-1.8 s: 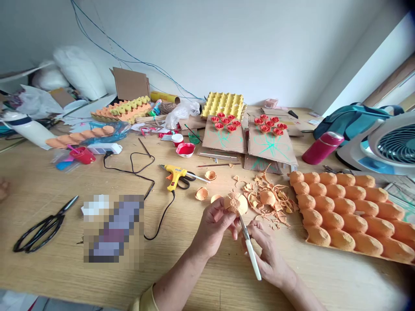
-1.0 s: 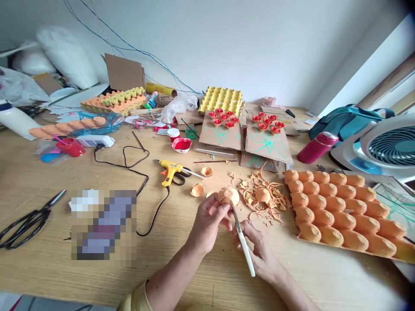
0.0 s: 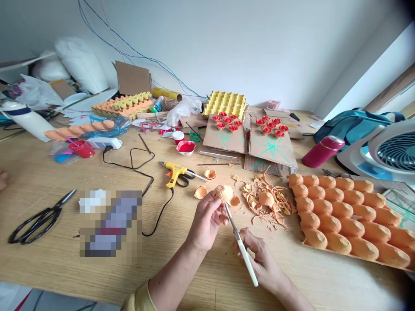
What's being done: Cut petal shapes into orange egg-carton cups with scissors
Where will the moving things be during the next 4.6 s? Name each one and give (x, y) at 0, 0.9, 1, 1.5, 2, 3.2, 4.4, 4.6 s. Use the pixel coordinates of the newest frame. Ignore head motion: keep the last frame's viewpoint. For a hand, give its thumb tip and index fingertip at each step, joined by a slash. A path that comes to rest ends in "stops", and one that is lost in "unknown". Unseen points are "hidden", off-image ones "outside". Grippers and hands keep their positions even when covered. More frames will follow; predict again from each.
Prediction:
white-handled scissors: (240, 242) (242, 240) (242, 241) (243, 241) (244, 241) (241, 240) (257, 211) (259, 211)
orange egg-carton cup: (224, 194) (230, 197) (229, 197) (229, 198) (230, 199) (216, 186) (223, 186) (225, 189)
left hand: (222, 198)/(223, 200) (230, 205)/(228, 205) (231, 204)/(228, 205) (233, 205)/(228, 207) (234, 206)/(230, 207) (215, 194)/(213, 190) (225, 191)/(225, 186) (219, 187)/(221, 183)
right hand: (237, 248)/(240, 257) (237, 243)/(244, 251) (237, 243)/(243, 252) (237, 244)/(239, 251) (238, 244)/(241, 253) (238, 243)/(242, 252) (257, 224)/(258, 225) (258, 224)/(258, 222)

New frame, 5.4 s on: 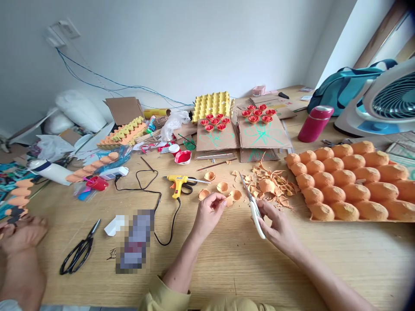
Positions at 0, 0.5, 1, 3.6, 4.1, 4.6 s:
white-handled scissors: (252, 205) (265, 198) (268, 198) (267, 191) (269, 192) (274, 197)
orange egg-carton cup: (228, 201) (247, 217) (250, 218) (250, 209) (252, 213) (248, 212)
left hand: (227, 201)/(227, 203) (243, 209)/(242, 213) (240, 208)/(240, 210) unknown
right hand: (253, 215)/(254, 217) (254, 218)/(255, 208) (256, 220)/(258, 209) (256, 212)/(256, 201) (257, 215)/(257, 202) (256, 217)/(257, 206)

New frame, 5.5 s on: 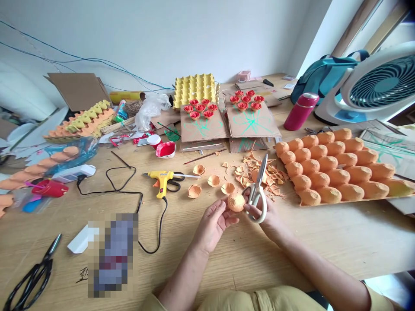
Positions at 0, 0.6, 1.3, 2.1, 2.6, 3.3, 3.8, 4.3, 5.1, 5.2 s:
white-handled scissors: (258, 187) (254, 192) (244, 220) (247, 223) (247, 222) (247, 223) (247, 223) (246, 223) (244, 227) (244, 227)
orange egg-carton cup: (236, 202) (226, 198) (211, 185) (223, 190) (224, 189) (225, 190) (224, 191) (222, 190) stops
left hand: (229, 203)/(234, 198) (221, 201)/(221, 201) (205, 191)/(209, 190) (220, 195)/(221, 196) (220, 194)/(223, 195) (223, 194)/(224, 196) (223, 194)/(224, 197) (221, 193)/(223, 195) (233, 196)/(230, 202) (233, 196)/(229, 202)
right hand: (243, 205)/(245, 197) (247, 208)/(245, 203) (242, 231)/(242, 231) (244, 234)/(241, 233) (243, 230)/(243, 234) (243, 231)/(241, 234) (242, 231)/(241, 235) (242, 230)/(246, 237) (237, 230)/(247, 239) (237, 229)/(248, 238)

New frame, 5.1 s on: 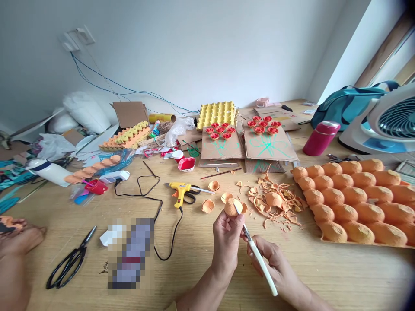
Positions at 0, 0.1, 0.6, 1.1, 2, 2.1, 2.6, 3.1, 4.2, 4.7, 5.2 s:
orange egg-carton cup: (233, 207) (232, 207) (232, 207) (219, 202) (229, 206) (228, 206) (227, 208) stops
left hand: (245, 214)/(241, 220) (244, 214)/(241, 220) (239, 214)/(238, 216) (218, 207)/(221, 210) (229, 213)/(231, 215) (229, 213)/(230, 216) (232, 214)/(231, 217) (235, 217)/(234, 221) (235, 217)/(234, 222) (236, 217)/(235, 222) (238, 217)/(236, 215)
right hand: (247, 251)/(257, 263) (247, 250)/(258, 263) (245, 250)/(252, 260) (247, 254)/(249, 264) (248, 255)/(252, 263) (248, 257)/(252, 264) (250, 258)/(248, 263) (251, 259)/(249, 264) (252, 258)/(250, 263) (251, 257)/(254, 266) (249, 255)/(254, 266)

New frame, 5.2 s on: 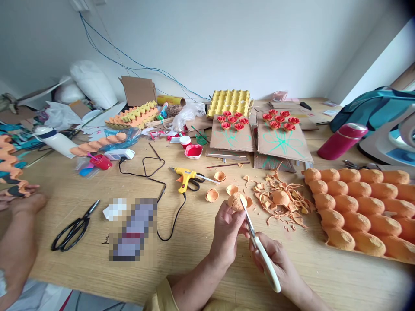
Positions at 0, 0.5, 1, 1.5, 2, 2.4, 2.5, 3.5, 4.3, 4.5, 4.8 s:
orange egg-carton cup: (237, 202) (235, 205) (233, 195) (225, 196) (231, 197) (233, 198) (233, 198) (236, 202) stops
left hand: (248, 210)/(244, 208) (250, 213)/(243, 216) (237, 205)/(235, 209) (227, 200)/(226, 202) (227, 200)/(228, 203) (233, 202)/(232, 206) (233, 203)/(232, 206) (242, 209)/(240, 212) stops
right hand: (253, 249)/(256, 259) (250, 249)/(256, 261) (248, 250)/(256, 262) (257, 248)/(252, 250) (258, 255)/(249, 252) (253, 249)/(252, 253) (253, 249)/(252, 253) (257, 254)/(250, 254) (258, 254)/(253, 255) stops

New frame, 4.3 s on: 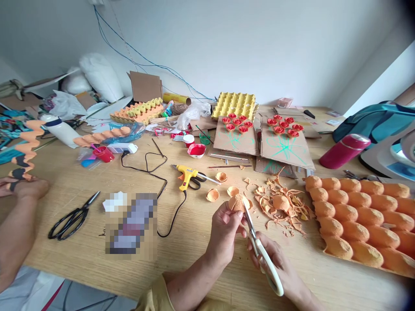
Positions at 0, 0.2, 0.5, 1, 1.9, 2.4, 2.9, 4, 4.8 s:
orange egg-carton cup: (238, 203) (238, 203) (237, 204) (236, 203) (238, 205) (236, 205) (230, 196) (238, 197) (240, 204)
left hand: (245, 212)/(242, 214) (245, 211)/(242, 213) (244, 211)/(241, 213) (244, 210)/(240, 213) (252, 214)/(245, 214) (252, 214)/(245, 213) (237, 205)/(234, 201) (234, 204)/(235, 205) (246, 218)/(243, 215)
right hand: (257, 256)/(251, 257) (257, 255)/(251, 257) (255, 254)/(252, 259) (254, 254)/(250, 259) (254, 255)/(251, 260) (252, 252)/(254, 264) (252, 256)/(252, 264) (252, 251)/(253, 258) (257, 254)/(259, 255)

